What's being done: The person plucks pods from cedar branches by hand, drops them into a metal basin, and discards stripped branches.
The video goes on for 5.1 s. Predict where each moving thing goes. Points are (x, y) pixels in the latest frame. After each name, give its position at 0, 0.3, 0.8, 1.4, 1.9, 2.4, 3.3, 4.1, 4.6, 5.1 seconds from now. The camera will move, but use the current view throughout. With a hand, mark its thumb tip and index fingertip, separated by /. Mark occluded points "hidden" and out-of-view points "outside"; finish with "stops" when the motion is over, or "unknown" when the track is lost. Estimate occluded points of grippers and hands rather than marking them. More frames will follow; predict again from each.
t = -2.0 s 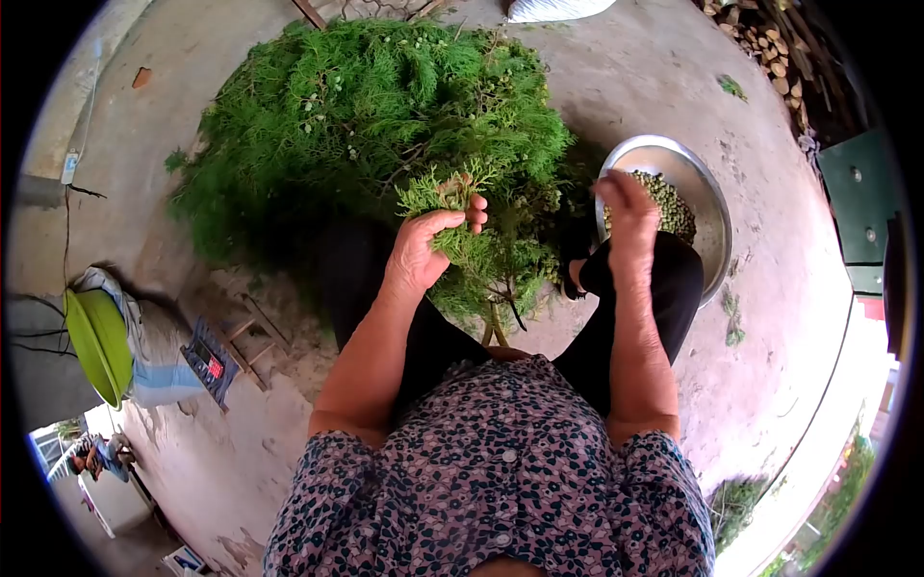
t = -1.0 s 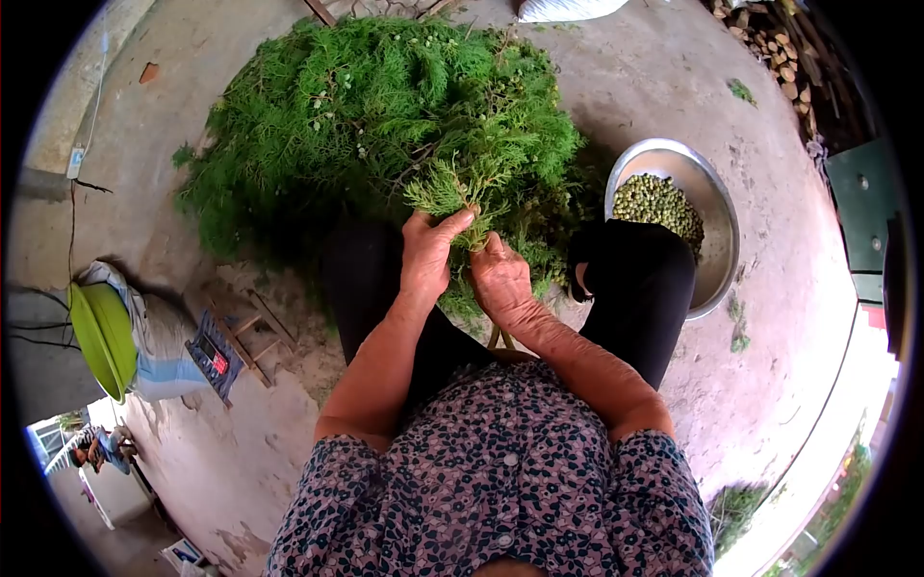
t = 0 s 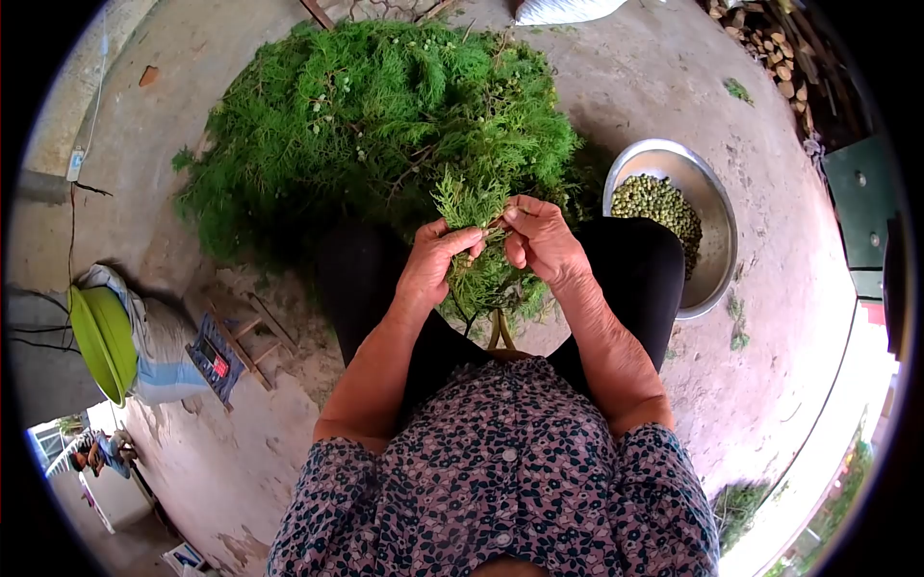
cedar branch with thin stem: (475, 234) (474, 235) (477, 237) (482, 238) (474, 242) (483, 250) (490, 259) (494, 263) (478, 246) (477, 238)
left hand: (478, 231)/(482, 230) (478, 232)/(479, 233) (483, 234)/(485, 237) (481, 233)/(475, 247) (477, 230)/(472, 244) (483, 240)/(487, 249) (488, 243)/(481, 248) (480, 232)/(480, 249) (445, 204)/(454, 230) (378, 191)/(388, 194)
right hand: (508, 208)/(499, 209) (516, 201)/(505, 205) (509, 208)/(508, 230) (524, 210)/(520, 209) (489, 230)/(489, 230) (507, 213)/(492, 204) (537, 190)/(527, 190) (511, 221)/(499, 209) (623, 186)/(617, 174) (669, 210)/(672, 190)

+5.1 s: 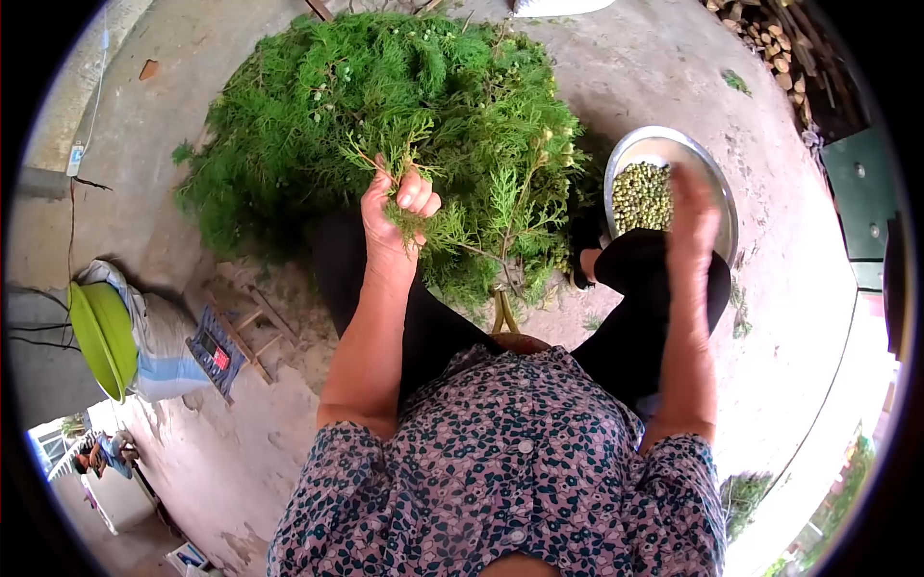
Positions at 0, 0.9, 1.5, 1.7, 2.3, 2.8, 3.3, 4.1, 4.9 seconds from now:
cedar branch with thin stem: (484, 213) (518, 175) (480, 211) (478, 203) (484, 205) (488, 210) (497, 214) (510, 224) (516, 252)
left hand: (385, 167)/(395, 170) (448, 193)/(452, 198) (454, 190)/(454, 185) (468, 194)/(469, 190) (481, 200)/(479, 203) (487, 199)/(480, 203) (499, 213)/(497, 214) (514, 229)/(513, 228) (526, 259)/(526, 254)
right hand: (673, 187)/(675, 168) (519, 213)/(522, 223) (507, 249)/(503, 259) (523, 223)/(518, 217) (489, 208)/(490, 196) (502, 207)/(496, 206) (516, 206)/(514, 205) (537, 195)/(533, 197) (533, 211)/(523, 215)

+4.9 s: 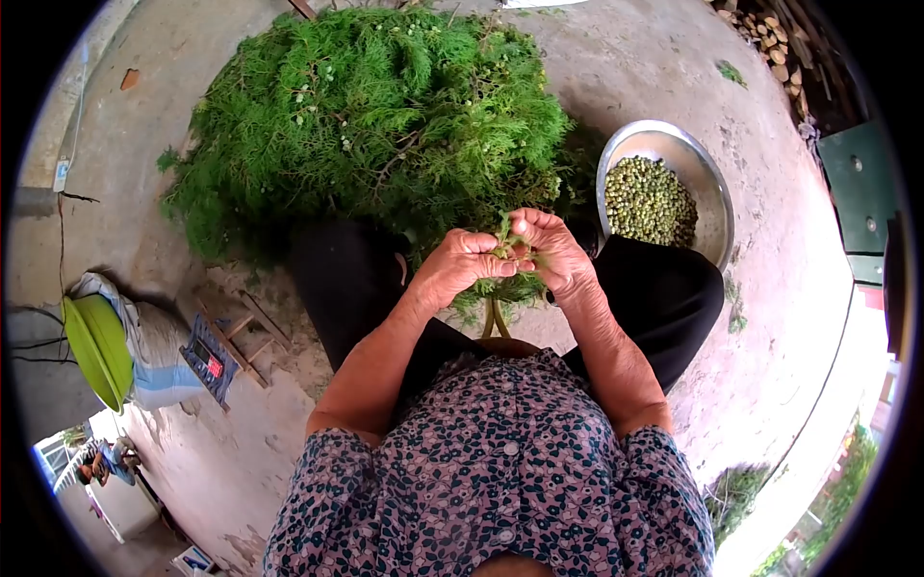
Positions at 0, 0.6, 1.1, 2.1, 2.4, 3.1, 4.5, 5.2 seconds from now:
cedar branch with thin stem: (502, 263) (504, 264) (494, 242) (473, 215) (485, 204) hidden hidden hidden
forked cedar branch with pale pods: hidden hidden hidden hidden hidden (419, 141) (391, 155) (444, 107)
left hand: (513, 270)/(513, 265) (513, 258)/(514, 262) (503, 243)/(491, 256) (409, 173)/(427, 173) (396, 172)/(414, 170) (315, 158)/(328, 154) (236, 155)/(245, 148) (385, 154)/(391, 143)
right hand: (520, 219)/(509, 223) (513, 230)/(509, 232) (529, 231)/(524, 219) (590, 215)/(589, 203) (452, 279)/(443, 275) (787, 434)/(798, 420) (418, 159)/(422, 159) (520, 166)/(519, 169)

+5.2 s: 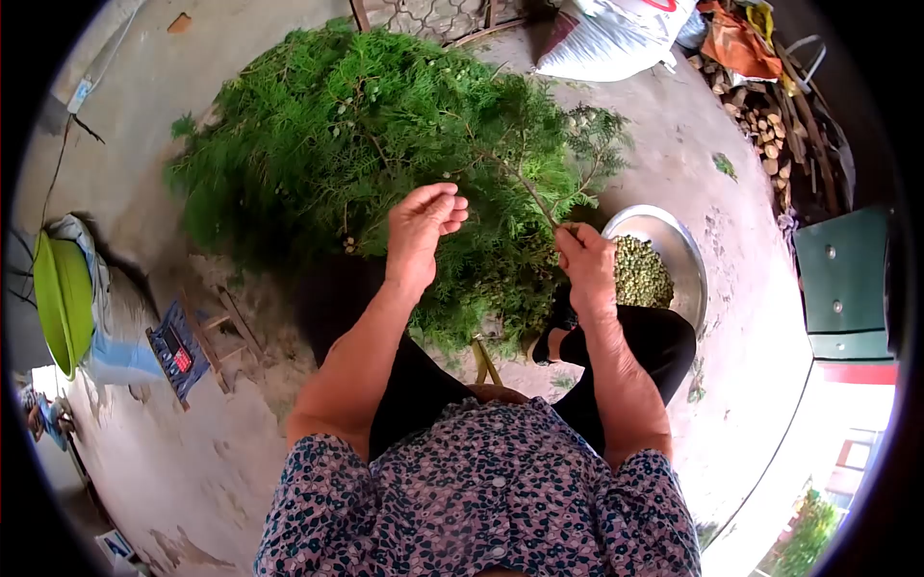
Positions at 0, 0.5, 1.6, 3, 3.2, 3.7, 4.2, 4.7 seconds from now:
forked cedar branch with pale pods: (527, 173) (490, 197) (516, 214) (537, 228) (540, 229) (538, 227) stops
left hand: (451, 195)/(456, 187) (521, 237)/(504, 217) (505, 263)/(501, 221) (486, 276)/(485, 229) (488, 278)/(491, 232) (484, 279)/(490, 231) stops
right hand: (559, 235)/(556, 237) (502, 301)/(503, 268) (623, 236)/(618, 234) (611, 276)/(601, 288) (565, 271)/(563, 284) (607, 275)/(595, 278) (565, 269)/(551, 275) (603, 272)/(596, 275)

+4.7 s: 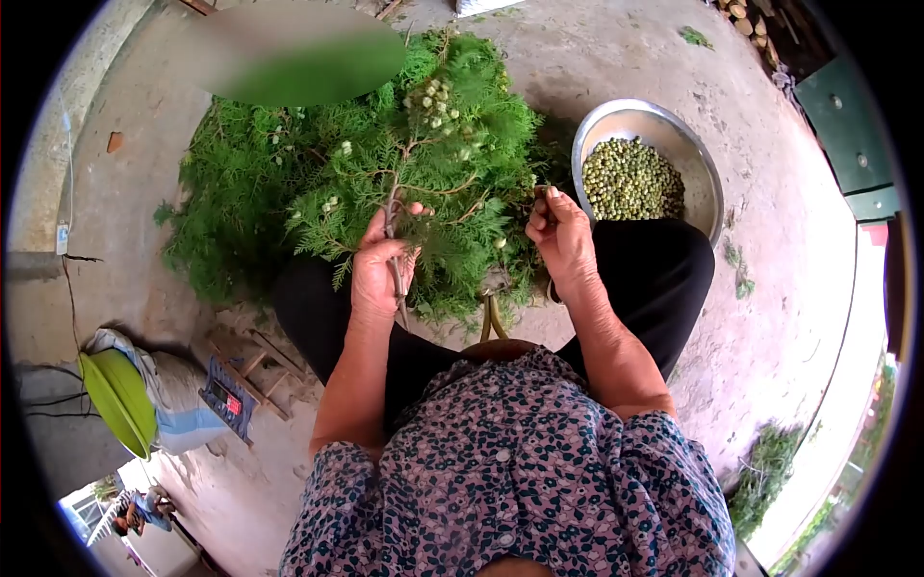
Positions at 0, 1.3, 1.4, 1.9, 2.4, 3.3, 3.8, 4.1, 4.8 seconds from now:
forked cedar branch with pale pods: (404, 180) (392, 180) (393, 180) (382, 182) (411, 182) (444, 203) (444, 222) (445, 230) (452, 239)
left hand: (407, 243)/(405, 195) (394, 236)/(389, 196) (396, 236)/(394, 195) (396, 241)/(383, 193) (411, 246)/(408, 192) (464, 272)/(452, 257) (425, 228)/(437, 219) (432, 230)/(440, 223) (443, 233)/(449, 235)
right hand: (553, 190)/(544, 196) (509, 205)/(501, 213) (493, 215)/(486, 224) (595, 174)/(588, 175) (531, 180)/(528, 164) (404, 250)/(415, 254) (437, 244)/(437, 250) (452, 259)/(459, 246) (465, 222)/(459, 219)

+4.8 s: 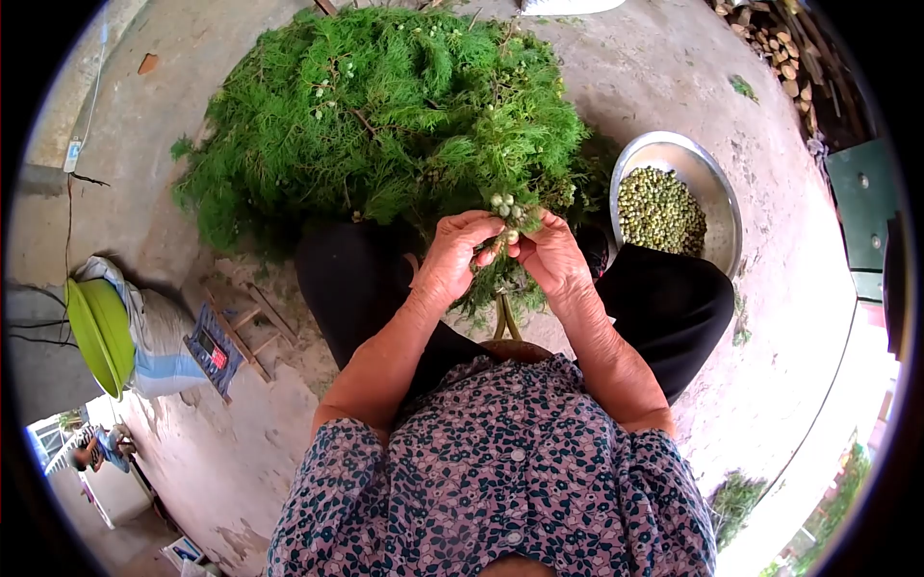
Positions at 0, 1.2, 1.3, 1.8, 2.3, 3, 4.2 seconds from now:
forked cedar branch with pale pods: (505, 231) (505, 234) (504, 233) (502, 235) (506, 235) (510, 234) (508, 210)
left hand: (499, 223)/(505, 226) (505, 227)/(500, 224) (503, 224)/(498, 221) (510, 235)/(509, 222) (507, 230)/(506, 229) (514, 235)/(513, 234) (482, 211)/(487, 234)
right hand: (520, 217)/(515, 212) (532, 221)/(524, 228) (553, 212)/(542, 218) (511, 222)/(516, 213) (551, 202)/(545, 198) (530, 221)/(527, 221) (502, 267)/(497, 271)

